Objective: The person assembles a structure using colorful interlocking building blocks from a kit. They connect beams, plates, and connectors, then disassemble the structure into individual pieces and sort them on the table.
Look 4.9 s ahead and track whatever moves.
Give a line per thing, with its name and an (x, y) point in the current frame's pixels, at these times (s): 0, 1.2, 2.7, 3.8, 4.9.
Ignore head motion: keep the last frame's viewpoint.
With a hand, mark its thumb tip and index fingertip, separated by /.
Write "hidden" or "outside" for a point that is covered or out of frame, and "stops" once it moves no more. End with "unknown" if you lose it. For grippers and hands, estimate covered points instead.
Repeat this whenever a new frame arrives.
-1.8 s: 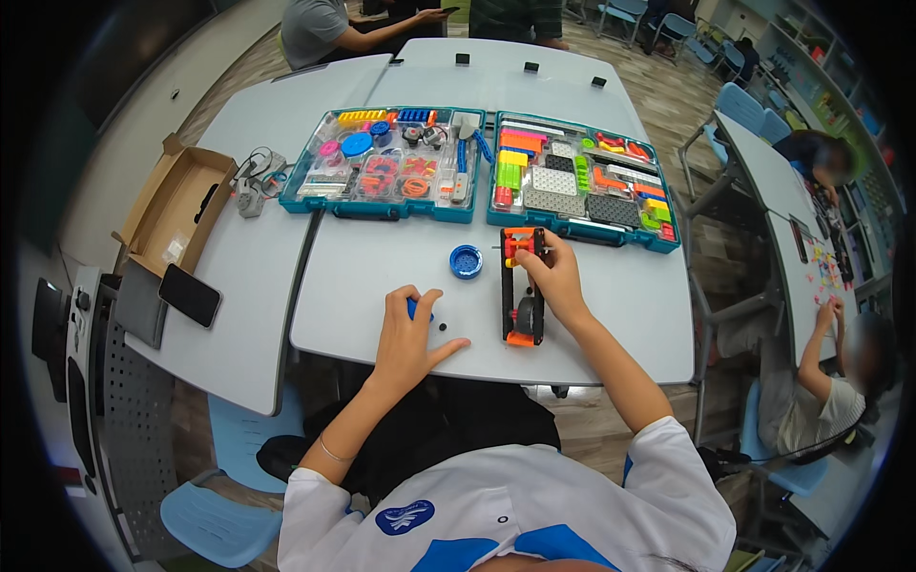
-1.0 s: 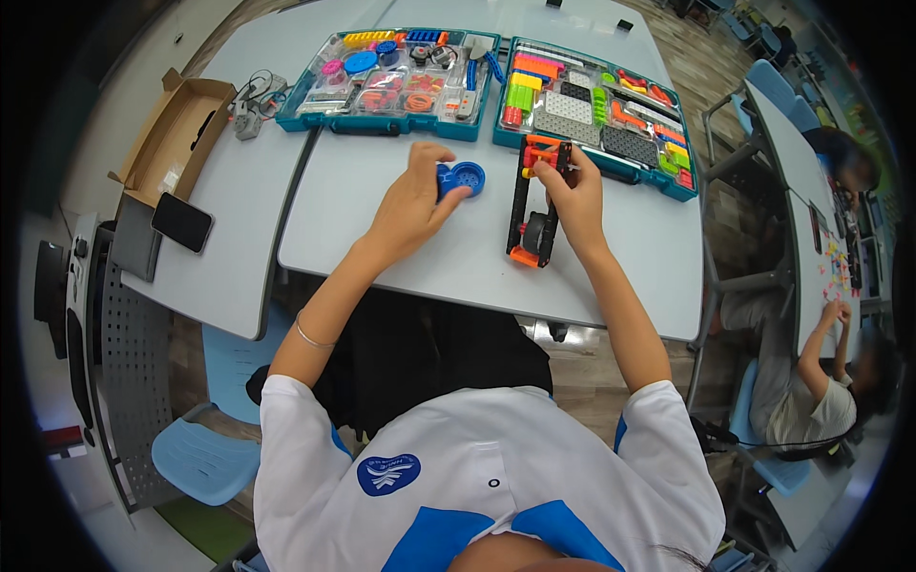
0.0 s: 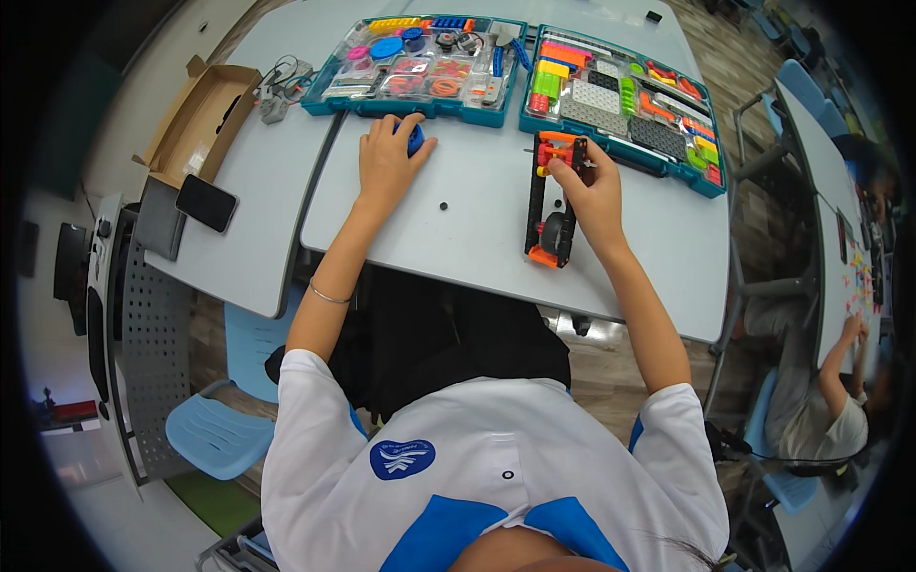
black and orange block frame with wheel: (555, 200) (513, 137) (541, 124) (517, 122) (542, 134)
left hand: (431, 144)/(415, 117) (487, 83)/(504, 102) (538, 122)/(524, 110) (505, 103)/(514, 114) (531, 116)/(534, 130)
right hand: (549, 162)/(552, 154) (524, 173)/(529, 163) (528, 178)/(520, 168) (518, 176)/(520, 179) (517, 202)/(515, 196)

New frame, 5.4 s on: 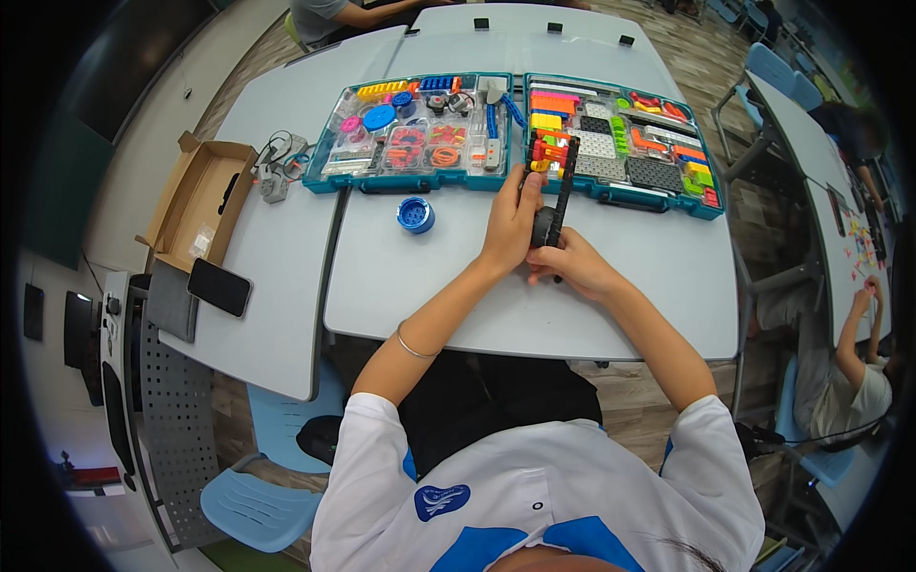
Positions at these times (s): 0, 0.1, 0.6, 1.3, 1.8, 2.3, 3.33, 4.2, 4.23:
black and orange block frame with wheel: (548, 192) (547, 190) (540, 194) (564, 209) (566, 201) (529, 181) (545, 218) (543, 229) (543, 230)
left hand: (536, 174)/(546, 183) (534, 171)/(545, 182) (536, 177)/(533, 178) (557, 193)/(560, 190) (567, 203)/(562, 184) (520, 163)/(519, 179) (559, 198)/(535, 204) (552, 186)/(543, 196) (547, 184)/(541, 195)
right hand: (530, 256)/(523, 248) (528, 253)/(520, 245) (538, 233)/(539, 198) (559, 207)/(554, 209) (563, 198)/(550, 198) (540, 234)/(539, 228) (551, 219)/(555, 229) (549, 230)/(546, 244) (548, 229)/(545, 243)

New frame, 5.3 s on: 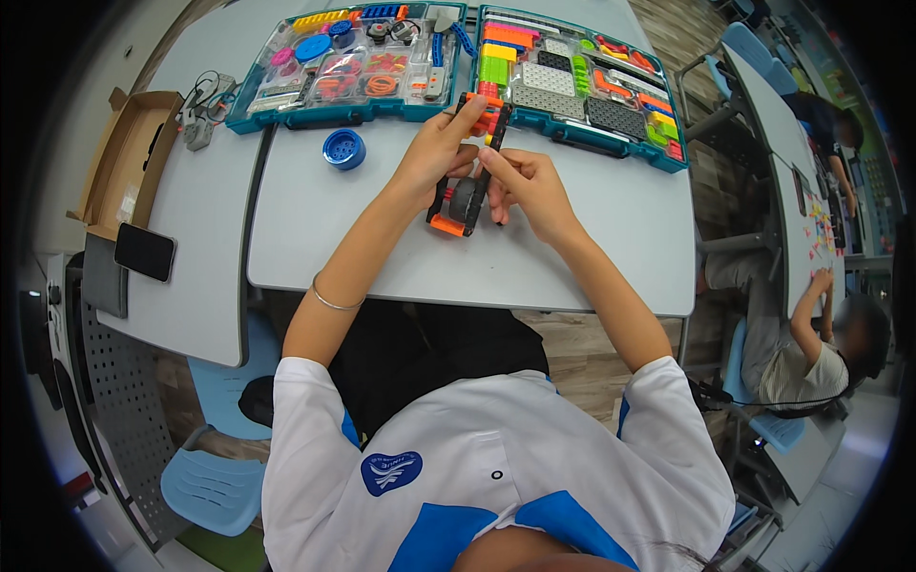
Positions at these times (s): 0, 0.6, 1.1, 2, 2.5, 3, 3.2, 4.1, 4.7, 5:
black and orange block frame with wheel: (469, 164) (477, 182) (484, 186) (480, 185) (481, 183) (491, 163) (490, 173) (479, 126) (489, 133) (495, 143)
left hand: (482, 97)/(489, 127) (513, 138)/(509, 140) (527, 149)/(527, 150) (510, 127)/(511, 149) (514, 128)/(516, 146) (510, 137)/(493, 151) (513, 139)/(493, 160) (452, 85)/(458, 130) (480, 96)/(474, 142) (490, 104)/(479, 152)
right hand: (486, 153)/(482, 179) (526, 145)/(514, 148) (529, 144)/(508, 144) (524, 129)/(518, 154) (528, 130)/(519, 150) (546, 117)/(530, 139) (542, 121)/(528, 145) (465, 184)/(477, 201) (515, 134)/(504, 132) (507, 146)/(499, 141)

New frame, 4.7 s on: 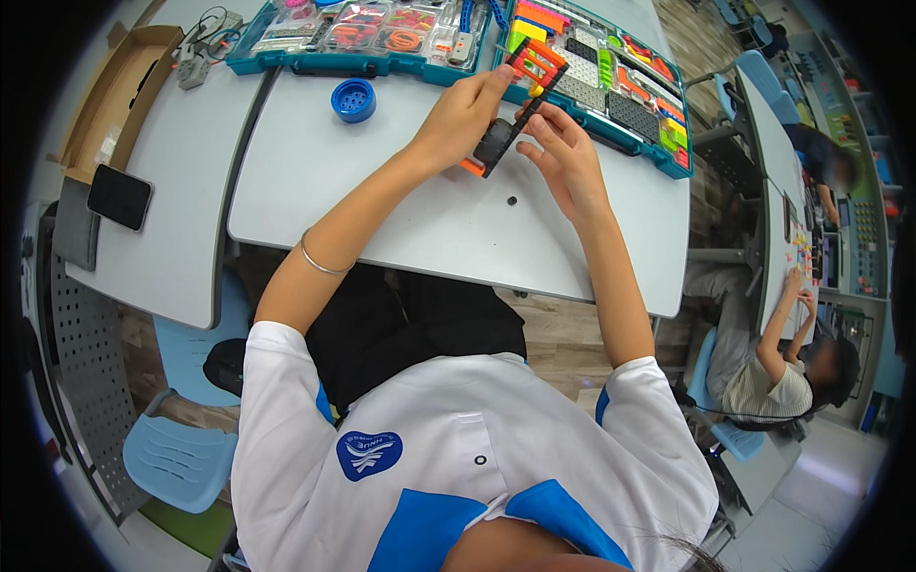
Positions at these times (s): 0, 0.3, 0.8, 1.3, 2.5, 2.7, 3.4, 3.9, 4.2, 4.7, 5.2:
black and orange block frame with wheel: (511, 107) (515, 118) (512, 113) (524, 110) (526, 91) (523, 88) (509, 116) (490, 76) (512, 79) (483, 106) (475, 114)
left hand: (511, 68)/(493, 114) (519, 78)/(495, 125) (514, 73)/(492, 119) (522, 101)/(509, 118) (507, 86)/(501, 83) (508, 84)/(502, 91) (509, 73)/(502, 104) (467, 47)/(472, 80) (482, 47)/(448, 31) (532, 135)/(541, 103) (530, 127)/(535, 105)
right hand: (539, 113)/(524, 109) (527, 123)/(517, 117) (519, 122)/(511, 116) (504, 134)/(517, 117) (489, 158)/(496, 118) (489, 156)/(495, 119) (516, 129)/(506, 115) (510, 136)/(505, 132) (558, 109)/(554, 107) (522, 139)/(535, 117) (527, 137)/(532, 114)

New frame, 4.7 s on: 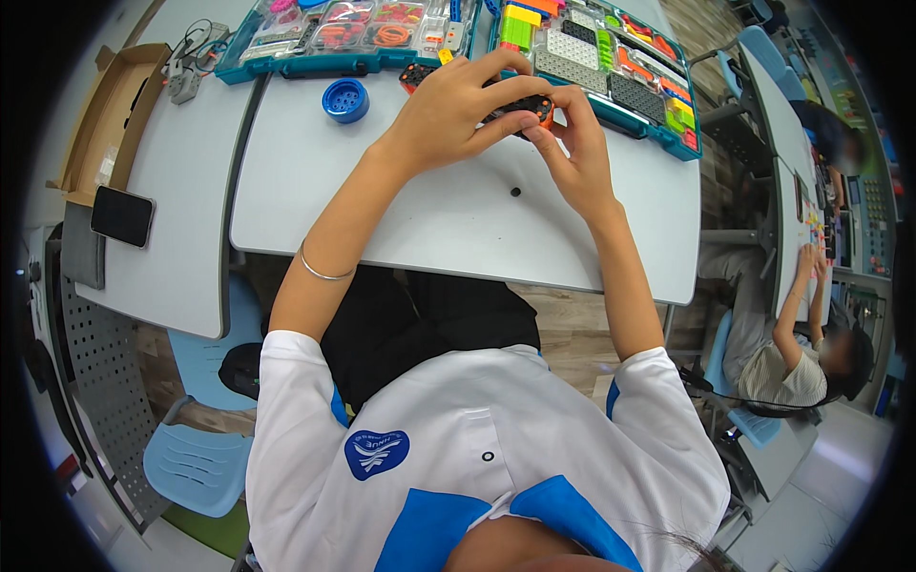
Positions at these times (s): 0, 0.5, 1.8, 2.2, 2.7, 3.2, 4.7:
black and orange block frame with wheel: (478, 97) (471, 105) (472, 109) (471, 109) (473, 115) (471, 131) (480, 125)
left hand: (530, 125)/(538, 90) (528, 116)/(532, 93) (526, 115)/(526, 89) (530, 116)/(530, 88) (528, 119)/(521, 89) (523, 120)/(525, 98) (514, 94)/(512, 73)
right hand: (521, 128)/(534, 105) (526, 126)/(530, 101) (525, 128)/(527, 113) (526, 129)/(529, 111) (525, 131)/(523, 115) (531, 127)/(529, 123) (519, 120)/(511, 103)

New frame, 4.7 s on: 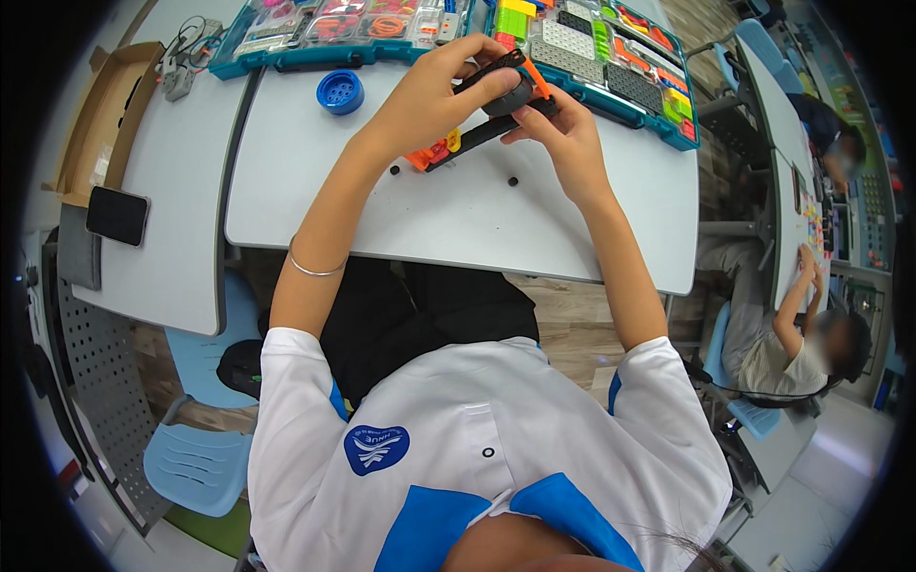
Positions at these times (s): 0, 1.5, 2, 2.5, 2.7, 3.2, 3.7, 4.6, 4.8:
black and orange block frame with wheel: (477, 114) (468, 120) (476, 132) (475, 152) (471, 163) (467, 164) (459, 169) (446, 168) (447, 162)
left hand: (511, 82)/(509, 62) (506, 86)/(499, 73) (501, 68)/(511, 94) (514, 82)/(514, 99) (510, 90)/(511, 109) (508, 89)/(508, 112) (519, 83)/(509, 125) (514, 97)/(492, 129) (513, 90)/(491, 125)
right hand: (516, 109)/(508, 92) (522, 119)/(510, 87) (510, 118)/(510, 85) (535, 94)/(522, 85) (525, 103)/(512, 99) (527, 107)/(508, 104) (517, 96)/(499, 118) (512, 112)/(506, 140) (508, 105)/(499, 132)

